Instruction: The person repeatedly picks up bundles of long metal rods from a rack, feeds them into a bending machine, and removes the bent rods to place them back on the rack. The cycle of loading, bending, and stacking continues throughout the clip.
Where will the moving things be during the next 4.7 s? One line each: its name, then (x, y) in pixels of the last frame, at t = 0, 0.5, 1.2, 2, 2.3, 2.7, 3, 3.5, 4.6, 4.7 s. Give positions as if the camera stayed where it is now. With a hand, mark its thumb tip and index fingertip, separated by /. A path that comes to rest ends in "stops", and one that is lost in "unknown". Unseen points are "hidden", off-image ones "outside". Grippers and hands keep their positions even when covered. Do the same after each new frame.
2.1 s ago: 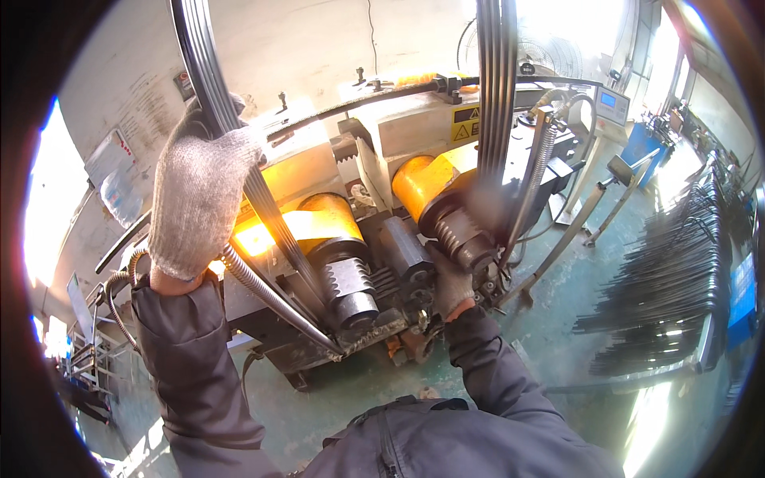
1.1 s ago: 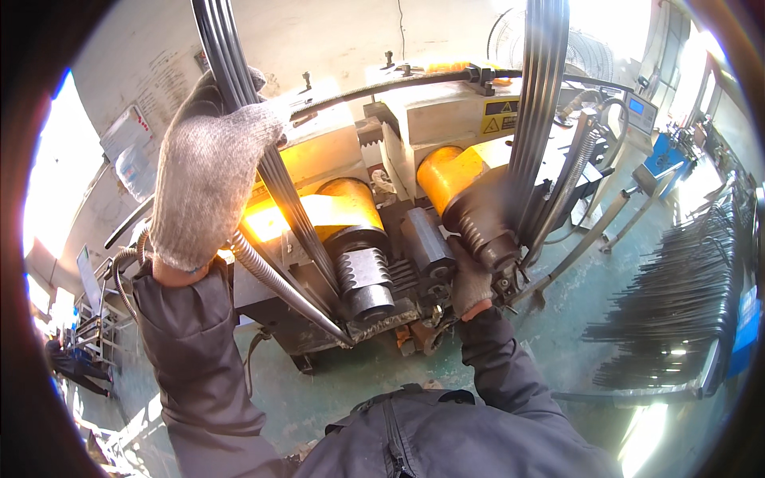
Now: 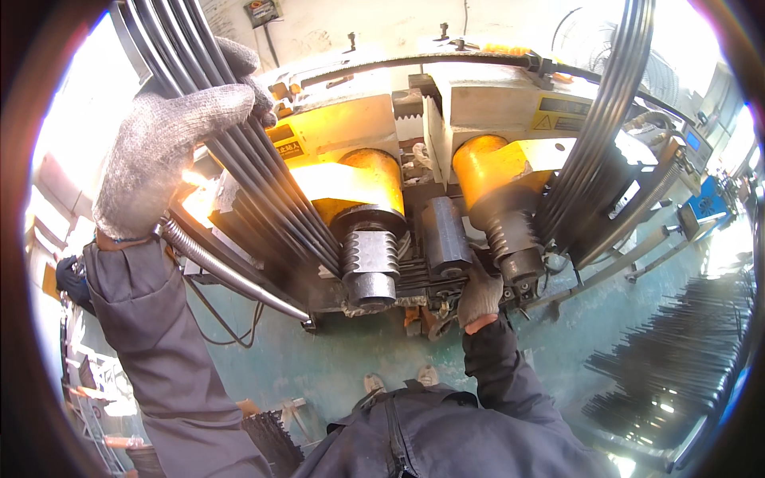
bundle of long dark metal rods: (281, 203) (282, 211) (313, 388) hidden hidden hidden hidden hidden hidden hidden
left hand: (236, 93)/(245, 65) (231, 98)/(243, 72) (183, 426)/(170, 422) unknown
right hand: (470, 271)/(465, 246) (465, 271)/(462, 246) (497, 325)/(485, 318) outside unknown

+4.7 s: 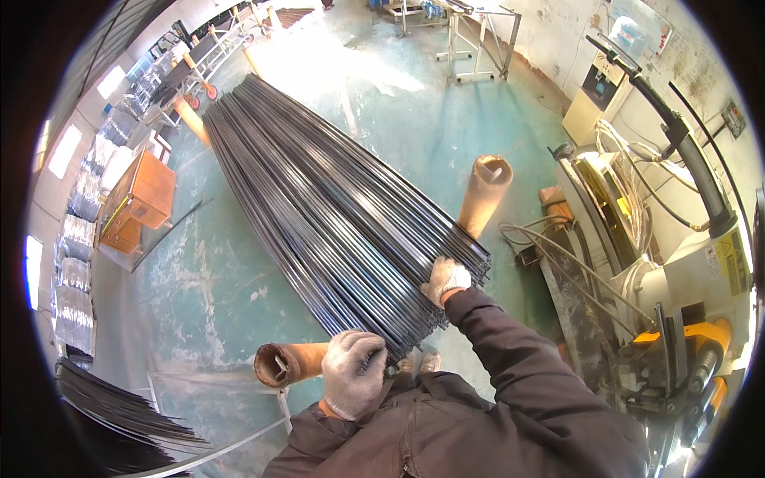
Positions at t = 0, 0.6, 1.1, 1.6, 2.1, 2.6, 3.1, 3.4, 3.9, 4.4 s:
bundle of long dark metal rods: hidden hidden hidden (417, 334) (501, 372) (630, 369) (654, 368) (660, 357) (657, 351) (650, 341)
left hand: (379, 351)/(378, 346) (370, 360)/(371, 353) (386, 337)/(387, 333) (380, 277)/(390, 280) (479, 259)/(484, 257) (695, 271)/(692, 257) (644, 185)/(640, 197) (653, 189)/(653, 200) (637, 200)/(637, 211) (641, 213)/(643, 220)
right hand: (424, 285)/(441, 267) (429, 293)/(434, 283) (439, 305)/(448, 306) (519, 472)/(534, 472) (580, 469)/(581, 470) (627, 447)/(629, 441) (661, 438)/(660, 435) (671, 425)/(671, 424) (669, 418)/(668, 411) (646, 412)/(646, 412)

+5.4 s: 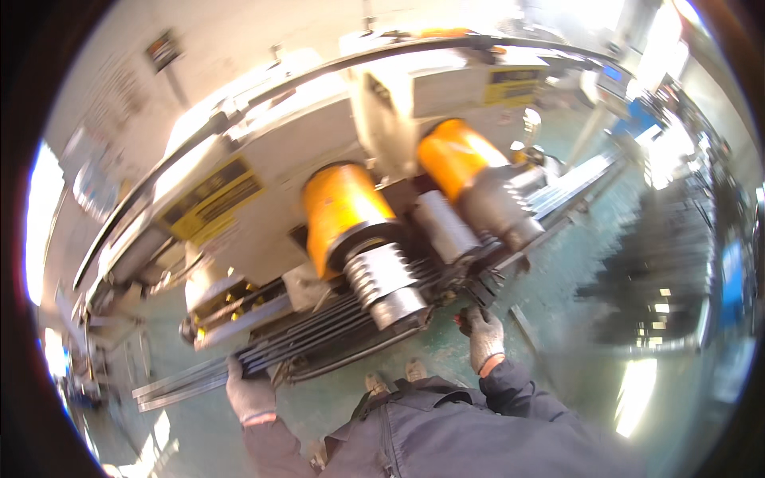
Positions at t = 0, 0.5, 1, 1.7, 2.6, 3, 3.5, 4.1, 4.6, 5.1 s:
bundle of long dark metal rods: (341, 320) (229, 376) (183, 394) (262, 350) (338, 308) (338, 308) (338, 308) (301, 297) (276, 222) (284, 205)
left hand: (229, 356)/(238, 343) (184, 382)/(188, 366) (141, 398)/(145, 387) (152, 412)/(157, 401) (283, 401)/(290, 393) (267, 400)/(274, 395) (187, 406)/(201, 392) (72, 300)/(75, 274) (224, 79)/(222, 82) (259, 63)/(245, 50)
right hand: (472, 305)/(465, 309) (468, 330)/(469, 335) (474, 376)/(475, 375) (436, 369)/(438, 377) (461, 320)/(467, 334) (473, 325)/(478, 345) (486, 304)/(487, 325) (478, 247)/(468, 239) (460, 228)/(453, 219) (463, 227)/(457, 224)

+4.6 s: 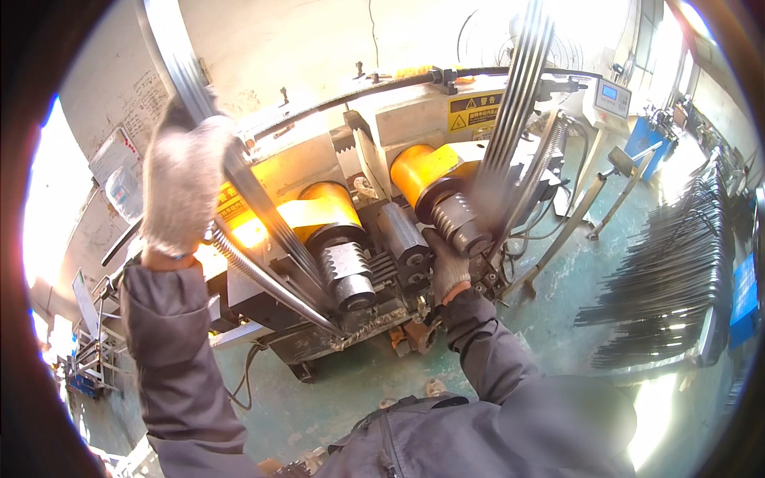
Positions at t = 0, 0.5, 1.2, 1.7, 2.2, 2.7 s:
bundle of long dark metal rods: (270, 221) (276, 209) (274, 207) (264, 209) (262, 228) (265, 244)
left hand: (230, 124)/(229, 125) (245, 117)/(241, 107) (246, 117)/(246, 110) (237, 100)/(235, 97) (209, 140)/(211, 122) (212, 137)/(214, 117)
right hand: (426, 238)/(423, 231) (427, 237)/(424, 235) (426, 240)/(424, 242) (425, 237)/(423, 236) (432, 266)/(425, 241) (437, 269)/(426, 239)

